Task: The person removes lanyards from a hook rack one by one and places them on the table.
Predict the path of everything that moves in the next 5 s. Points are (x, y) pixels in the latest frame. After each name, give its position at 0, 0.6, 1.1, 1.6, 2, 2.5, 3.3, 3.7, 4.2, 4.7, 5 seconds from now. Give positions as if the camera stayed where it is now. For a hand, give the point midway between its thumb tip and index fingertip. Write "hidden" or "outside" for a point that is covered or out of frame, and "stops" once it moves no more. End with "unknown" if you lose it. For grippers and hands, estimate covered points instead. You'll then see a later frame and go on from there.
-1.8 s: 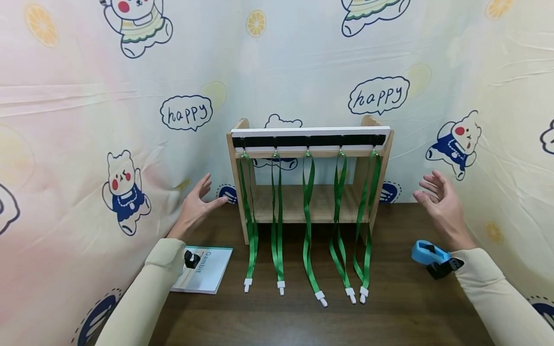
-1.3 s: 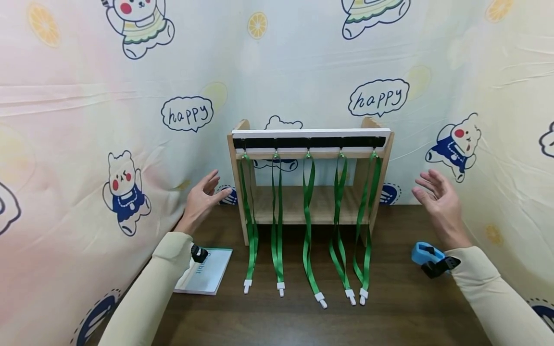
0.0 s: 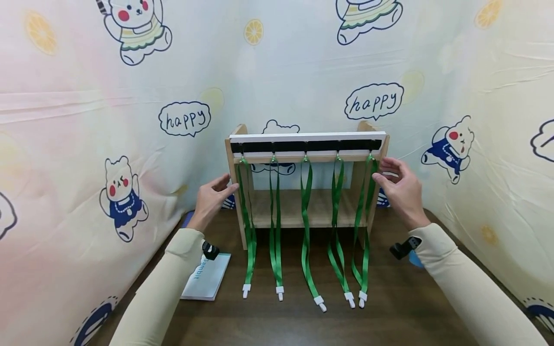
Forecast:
green lanyard with white clip: (366, 228) (366, 228) (366, 227) (364, 227) (357, 221) (369, 229) (371, 230) (374, 233) (382, 237) (386, 257) (383, 260)
right hand: (371, 166) (364, 163) (361, 159) (362, 157) (362, 158) (362, 159) (365, 161) (372, 166) (385, 184) (383, 209) (377, 222)

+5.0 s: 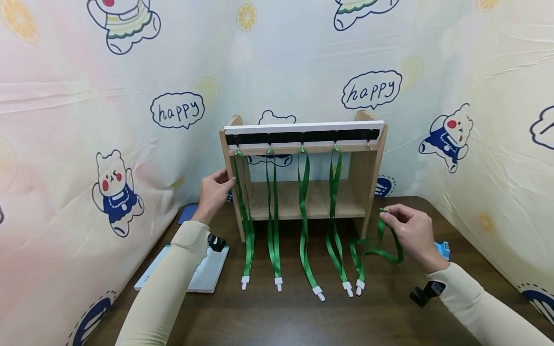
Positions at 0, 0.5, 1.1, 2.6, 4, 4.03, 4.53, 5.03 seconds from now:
green lanyard with white clip: (381, 252) (375, 257) (373, 262) (374, 267) stops
right hand: (374, 214) (364, 231) (360, 239) (365, 232) (371, 185) (371, 184) (359, 166) (344, 157)

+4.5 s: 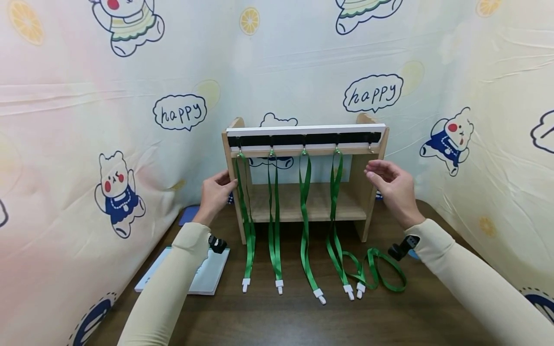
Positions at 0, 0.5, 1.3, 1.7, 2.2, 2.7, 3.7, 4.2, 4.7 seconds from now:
green lanyard with white clip: (333, 223) (333, 223) (333, 223) (330, 222) (330, 223) (337, 223) (339, 224) (346, 230) (344, 254)
right hand: (361, 168) (345, 160) (329, 155) (324, 154) (323, 153) (326, 154) (336, 160) (347, 173) (348, 202)

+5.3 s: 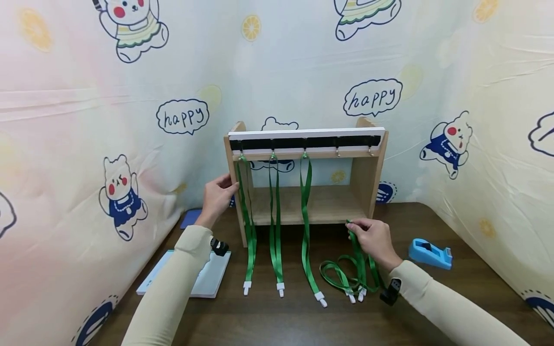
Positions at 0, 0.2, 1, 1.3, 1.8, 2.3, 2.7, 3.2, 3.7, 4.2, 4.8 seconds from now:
right hand: (339, 225) (334, 231) (325, 245) (323, 247) (324, 230) (332, 203) (336, 179) (319, 159) (306, 158) (295, 160) (289, 159)

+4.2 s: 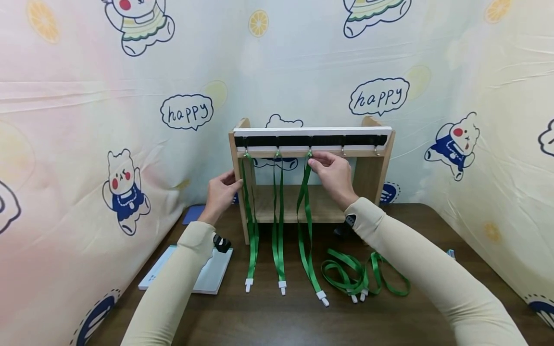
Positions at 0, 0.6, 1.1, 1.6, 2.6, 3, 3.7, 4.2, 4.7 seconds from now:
green lanyard with white clip: (306, 227) (308, 227) (307, 227) (311, 228) (315, 227) (319, 236) (327, 250) (323, 263) (323, 270)
right hand: (300, 158) (294, 157) (297, 158) (300, 159) (314, 159) (322, 176) (320, 207) (311, 236) (311, 253)

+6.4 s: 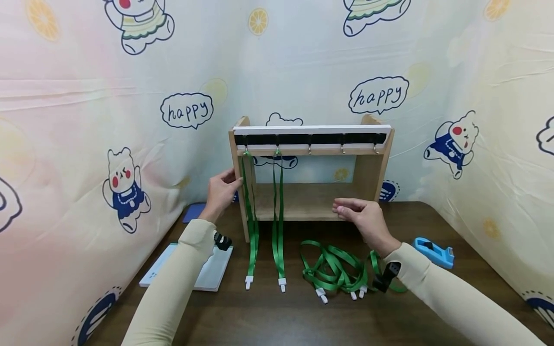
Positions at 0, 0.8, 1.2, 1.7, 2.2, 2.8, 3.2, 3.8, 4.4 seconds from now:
right hand: (328, 205) (328, 160) (313, 150) (287, 155) (275, 158) (264, 159) stops

